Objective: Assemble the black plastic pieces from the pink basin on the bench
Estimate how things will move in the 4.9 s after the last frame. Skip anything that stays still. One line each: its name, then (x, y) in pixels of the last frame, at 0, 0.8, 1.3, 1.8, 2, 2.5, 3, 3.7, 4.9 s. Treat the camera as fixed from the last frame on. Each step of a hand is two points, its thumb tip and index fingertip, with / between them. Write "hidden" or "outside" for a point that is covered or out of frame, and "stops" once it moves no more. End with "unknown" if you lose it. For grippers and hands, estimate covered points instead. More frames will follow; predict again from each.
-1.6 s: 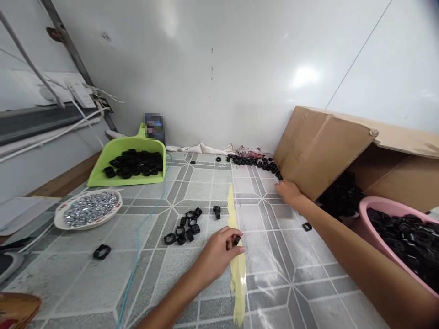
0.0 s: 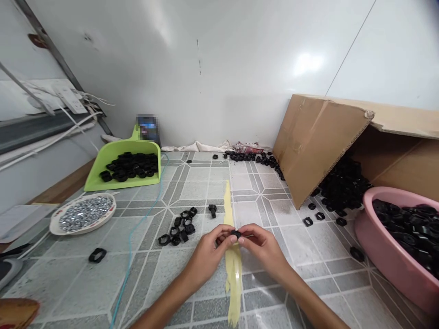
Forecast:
black plastic housing: (235, 235) (229, 247) (237, 238) (237, 239) (237, 239) (238, 242) (239, 244) (237, 243) (241, 247)
small black plastic ring: (238, 234) (230, 247) (240, 238) (240, 239) (240, 238) (240, 241) (240, 244) (238, 242) (242, 247)
left hand: (236, 236)/(237, 232) (233, 232)/(233, 252) (239, 236)/(241, 242) (238, 243)/(239, 239) (238, 240)/(240, 239) (238, 234)/(237, 246) (241, 246)/(242, 244) (236, 234)/(236, 245) (244, 242)/(239, 249)
right hand: (239, 238)/(237, 234) (246, 258)/(232, 246) (246, 244)/(238, 236) (243, 241)/(237, 237) (244, 242)/(236, 238) (244, 246)/(237, 239) (244, 240)/(242, 249) (245, 247)/(237, 241) (243, 242)/(247, 257)

